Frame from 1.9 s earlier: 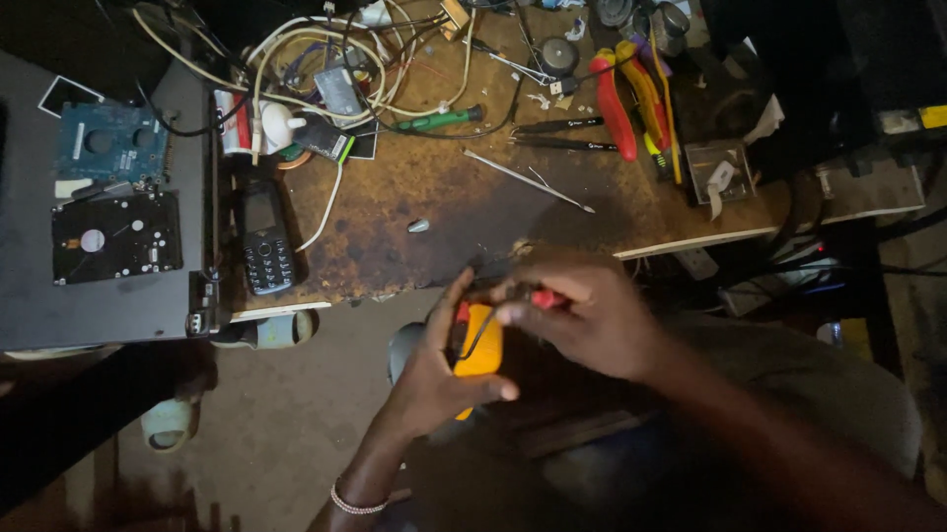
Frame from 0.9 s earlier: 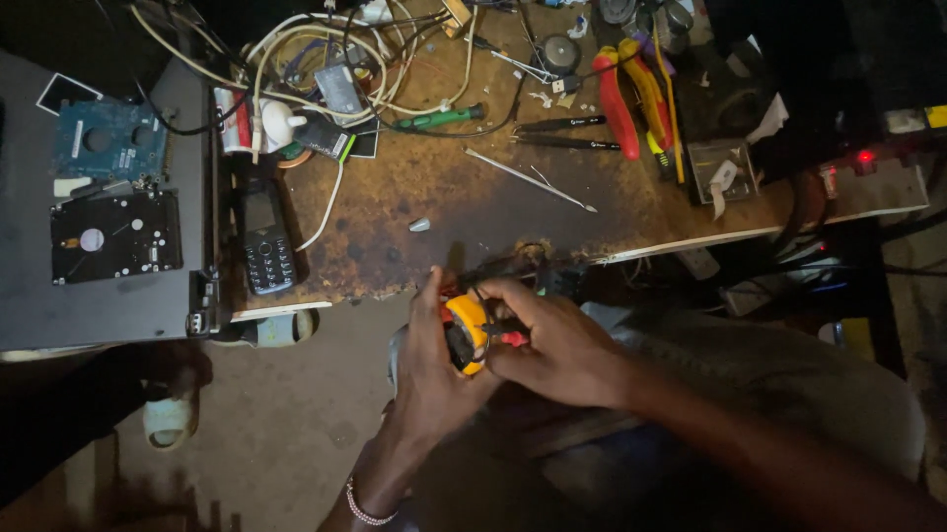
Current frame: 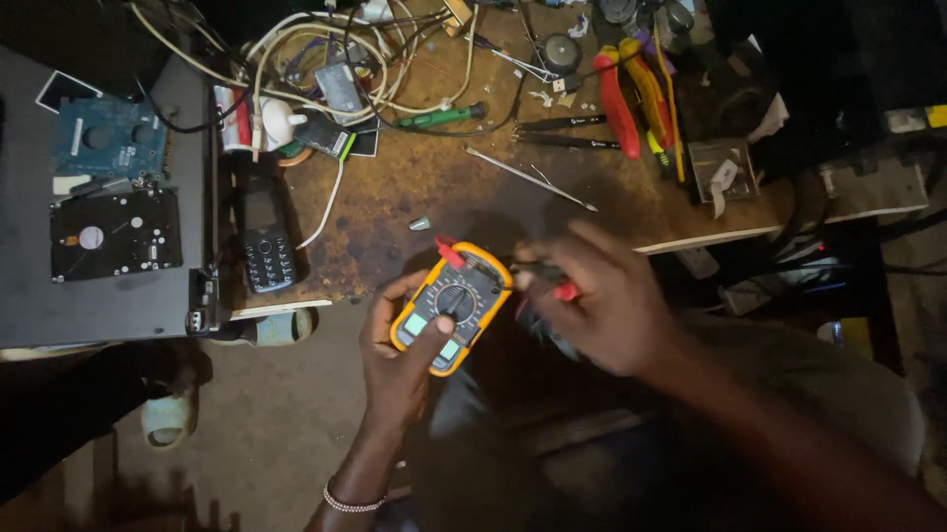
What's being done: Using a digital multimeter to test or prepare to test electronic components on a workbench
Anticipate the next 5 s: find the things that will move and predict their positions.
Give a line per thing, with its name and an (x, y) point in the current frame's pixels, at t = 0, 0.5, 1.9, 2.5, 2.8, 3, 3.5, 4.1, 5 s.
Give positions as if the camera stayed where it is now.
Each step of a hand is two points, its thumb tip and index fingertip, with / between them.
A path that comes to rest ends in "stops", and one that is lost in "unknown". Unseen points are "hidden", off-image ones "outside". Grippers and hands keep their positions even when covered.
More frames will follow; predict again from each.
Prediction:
yellow digital multimeter: (453, 307) (470, 326) (464, 337) (473, 346) (472, 345) (467, 336) (430, 308) (489, 408) (332, 291)
red and black test probes with leads: (552, 282) (537, 301) (544, 283) (534, 294) (530, 294) (552, 254) (815, 167) (586, 279) (890, 158)
left hand: (447, 318)/(420, 278) (454, 330)/(448, 289) (441, 333)/(450, 293) (459, 340)/(460, 299) (461, 340)/(460, 301) (445, 335)/(449, 293) (386, 306)/(409, 278) (478, 373)/(501, 360) (289, 301)/(304, 278)
right hand: (521, 282)/(515, 253) (535, 300)/(503, 289) (527, 288)/(509, 272) (506, 309)/(489, 291) (503, 311)/(490, 290) (516, 272)/(508, 255) (790, 187)/(744, 162) (557, 281)/(542, 295) (919, 179)/(921, 161)

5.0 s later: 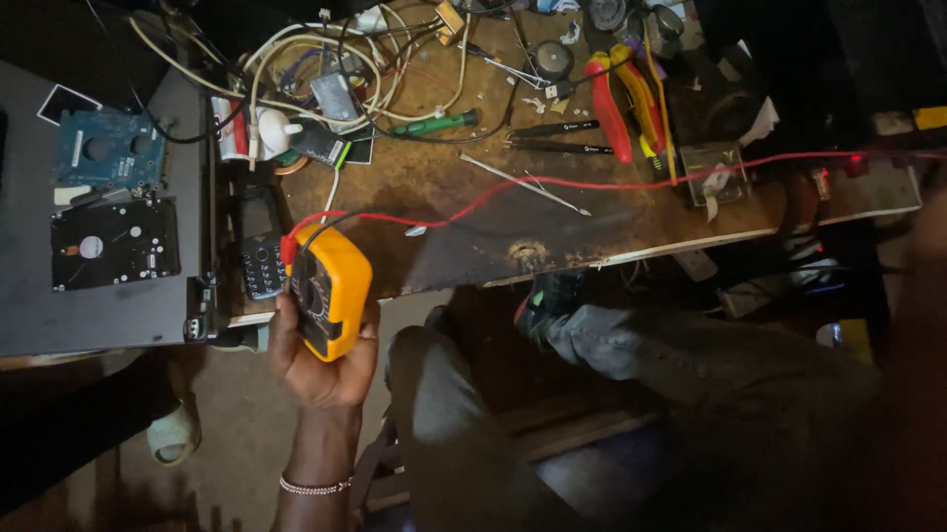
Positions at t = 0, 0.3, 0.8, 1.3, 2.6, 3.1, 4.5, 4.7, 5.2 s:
yellow digital multimeter: (327, 291) (332, 289) (363, 282) (416, 314) (423, 324) (425, 324) (430, 336) stops
red and black test probes with leads: (888, 155) (874, 158) (884, 108) (545, 272) (543, 259) (565, 254) (554, 302) (567, 294) (555, 306)
left hand: (284, 302)/(299, 279) (283, 299)/(294, 276) (315, 289)/(320, 268) (380, 305)/(388, 279) (376, 310)/(402, 283) (377, 311)/(403, 284) (376, 326)/(409, 289) stops
right hand: (918, 176)/(919, 158) (891, 129)/(868, 134) (861, 64)/(849, 90) (535, 265)/(493, 230) (528, 266)/(531, 240) (539, 258)/(555, 234) (509, 326)/(528, 299) (516, 333)/(536, 304) (507, 312)/(509, 289)

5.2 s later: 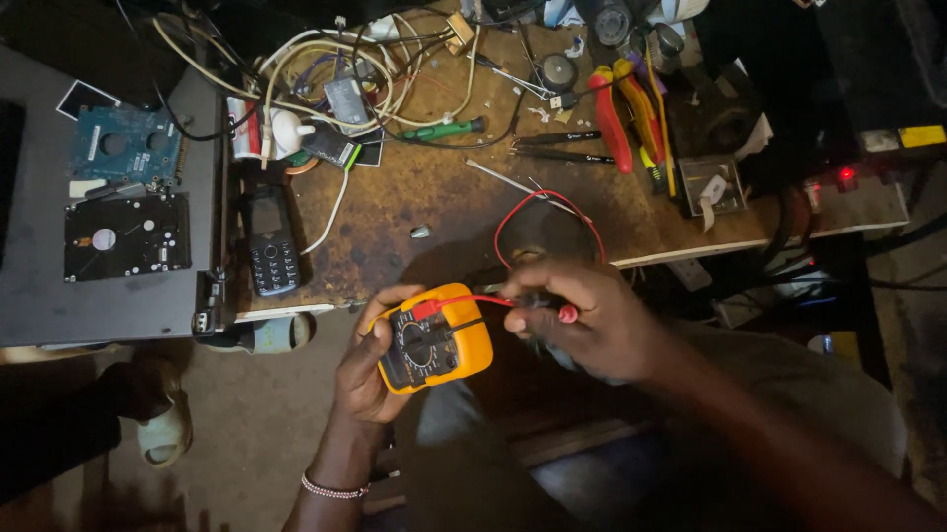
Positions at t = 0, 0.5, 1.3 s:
yellow digital multimeter: (434, 338) (433, 342) (441, 319)
left hand: (383, 327)/(417, 294) (383, 325)/(420, 297) (391, 326)/(408, 271)
right hand: (508, 314)/(511, 292) (502, 315)/(499, 317) (490, 323)/(479, 265)

